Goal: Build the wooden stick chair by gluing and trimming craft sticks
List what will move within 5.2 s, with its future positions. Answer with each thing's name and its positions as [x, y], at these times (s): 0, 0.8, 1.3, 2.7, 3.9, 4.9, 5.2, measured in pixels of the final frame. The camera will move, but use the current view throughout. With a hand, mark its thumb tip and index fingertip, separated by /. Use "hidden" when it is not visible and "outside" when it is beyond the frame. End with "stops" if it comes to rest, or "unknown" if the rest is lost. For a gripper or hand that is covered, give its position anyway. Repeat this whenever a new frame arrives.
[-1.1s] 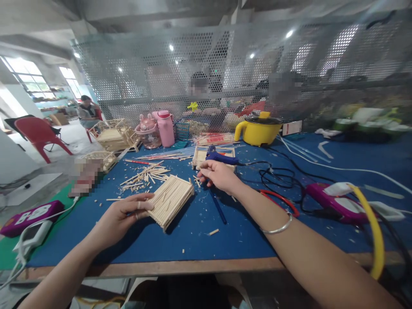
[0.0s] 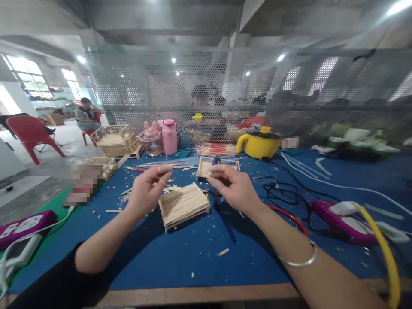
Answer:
left hand: [170, 175]/[172, 170] [167, 189]/[168, 194] [161, 189]/[170, 197] [165, 208]/[168, 184] [162, 218]/[152, 197] [157, 223]/[150, 206] [157, 223]/[151, 208]
right hand: [210, 179]/[208, 172] [169, 197]/[170, 201] [168, 199]/[170, 203] [185, 188]/[188, 191] [210, 219]/[214, 218] [206, 207]/[202, 201] [206, 205]/[205, 205]

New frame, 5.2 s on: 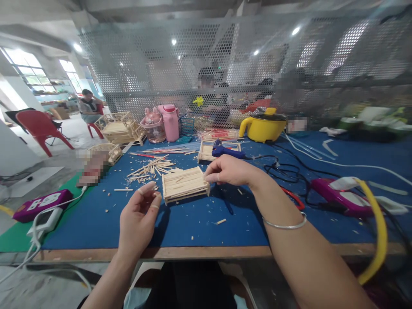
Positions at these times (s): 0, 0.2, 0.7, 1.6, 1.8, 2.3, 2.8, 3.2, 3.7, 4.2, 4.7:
wooden stick chair seat panel: [185, 185] [185, 184] [186, 184] [189, 181] [192, 179] [182, 179] [181, 180] [181, 181] [181, 181] [189, 185] [181, 185]
blue hot glue gun: [226, 152] [226, 152] [226, 152] [226, 152] [226, 152] [226, 152] [226, 152] [226, 152] [221, 149] [249, 191] [237, 211]
left hand: [161, 196]/[155, 184] [163, 196]/[156, 185] [163, 197]/[157, 184] [184, 164]/[187, 167] [197, 187]/[195, 181] [192, 188]/[194, 193] [192, 189]/[194, 194] [187, 189]/[193, 195] [184, 189]/[190, 195] [181, 175]/[185, 173] [162, 156]/[164, 158]
right hand: [206, 181]/[206, 182] [205, 181]/[206, 182] [206, 179]/[205, 177] [207, 196]/[209, 198] [212, 193]/[207, 192] [207, 185]/[203, 185] [204, 184]/[201, 186] [231, 150]/[227, 143] [217, 156]/[220, 151] [241, 204]/[237, 197] [235, 224]/[229, 202]

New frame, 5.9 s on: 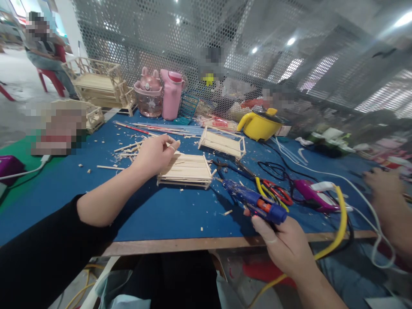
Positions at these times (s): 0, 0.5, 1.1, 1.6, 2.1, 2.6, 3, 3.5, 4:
blue hot glue gun: [254, 202] [250, 201] [252, 199] [249, 182] [260, 175] [261, 159] [254, 149] [254, 170] [236, 168]
left hand: [179, 143]/[175, 149] [179, 144]/[175, 149] [179, 145]/[176, 148] [180, 145]/[177, 149] [177, 144]/[172, 146] [197, 175]/[191, 166] [184, 182]/[188, 185] [180, 166]/[185, 166] [180, 166]/[185, 164]
right hand: [251, 215]/[244, 195] [247, 214]/[240, 194] [249, 212]/[242, 194] [257, 193]/[246, 199] [270, 183]/[260, 185] [271, 164]/[258, 164] [263, 155]/[252, 156] [270, 173]/[255, 173] [247, 173]/[237, 174]

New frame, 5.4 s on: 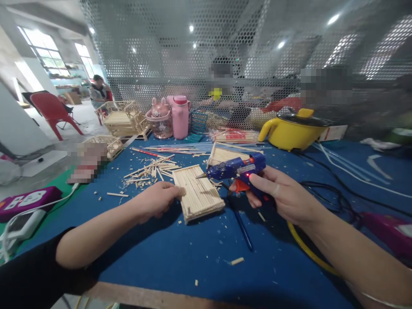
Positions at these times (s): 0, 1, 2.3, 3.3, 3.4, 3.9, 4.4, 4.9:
wooden stick chair seat panel: [198, 192] [201, 205] [201, 205] [201, 205] [201, 205] [201, 199] stops
blue hot glue gun: [235, 169] [217, 195] [214, 196] [224, 191] [229, 186] [252, 170] [227, 199] [227, 199]
left hand: [190, 190]/[173, 198] [190, 191]/[181, 204] [191, 191]/[182, 205] [189, 192]/[181, 204] [189, 191]/[182, 204] [189, 191]/[179, 203] [186, 192]/[176, 208] [186, 194]/[175, 208]
right hand: [247, 175]/[240, 176] [228, 199]/[221, 202] [224, 198]/[221, 204] [235, 194]/[231, 201] [242, 189]/[236, 196] [260, 178]/[253, 178] [237, 208]/[222, 196] [236, 209]/[223, 199]

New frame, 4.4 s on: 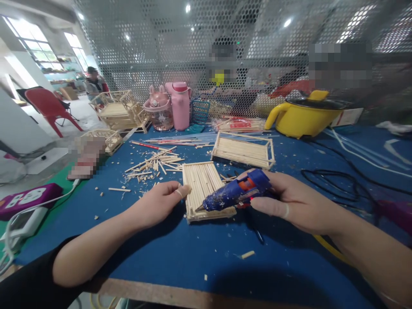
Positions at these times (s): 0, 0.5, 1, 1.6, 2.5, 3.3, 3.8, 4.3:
blue hot glue gun: [236, 191] [237, 192] [278, 153] [273, 154] [262, 166] [247, 150] [256, 150] [256, 150]
left hand: [191, 186]/[181, 202] [191, 187]/[180, 202] [189, 183]/[180, 198] [190, 194]/[180, 196] [183, 174]/[177, 182] [164, 168]/[172, 172] [170, 160]/[178, 152] [159, 162]/[162, 149]
right hand: [250, 201]/[232, 189] [249, 202]/[233, 191] [289, 161]/[273, 167] [283, 161]/[271, 160] [276, 176]/[262, 173] [249, 152]/[246, 138] [224, 221]/[213, 205] [228, 177]/[210, 171]

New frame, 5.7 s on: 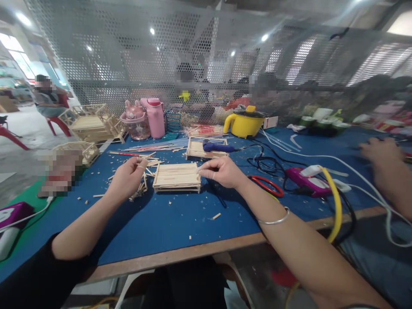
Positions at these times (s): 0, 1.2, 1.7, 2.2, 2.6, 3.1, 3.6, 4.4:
wooden stick chair seat panel: [178, 177] [177, 178] [175, 184] [173, 184] stops
blue hot glue gun: [217, 148] [217, 148] [217, 148] [210, 145] [212, 146] [215, 140] [220, 132] [208, 188]
left hand: [147, 161]/[146, 168] [153, 176]/[148, 184] [155, 198]/[154, 208] [148, 214]/[149, 205] [155, 212]/[152, 211] [164, 208]/[163, 211] [164, 210]/[163, 216] [165, 210]/[165, 205]
right hand: [199, 173]/[196, 174] [208, 179]/[199, 181] [200, 175]/[190, 172] [208, 145]/[211, 139] [210, 154]/[209, 145] [213, 143]/[212, 139] [218, 135]/[216, 139] [208, 202]/[200, 188]

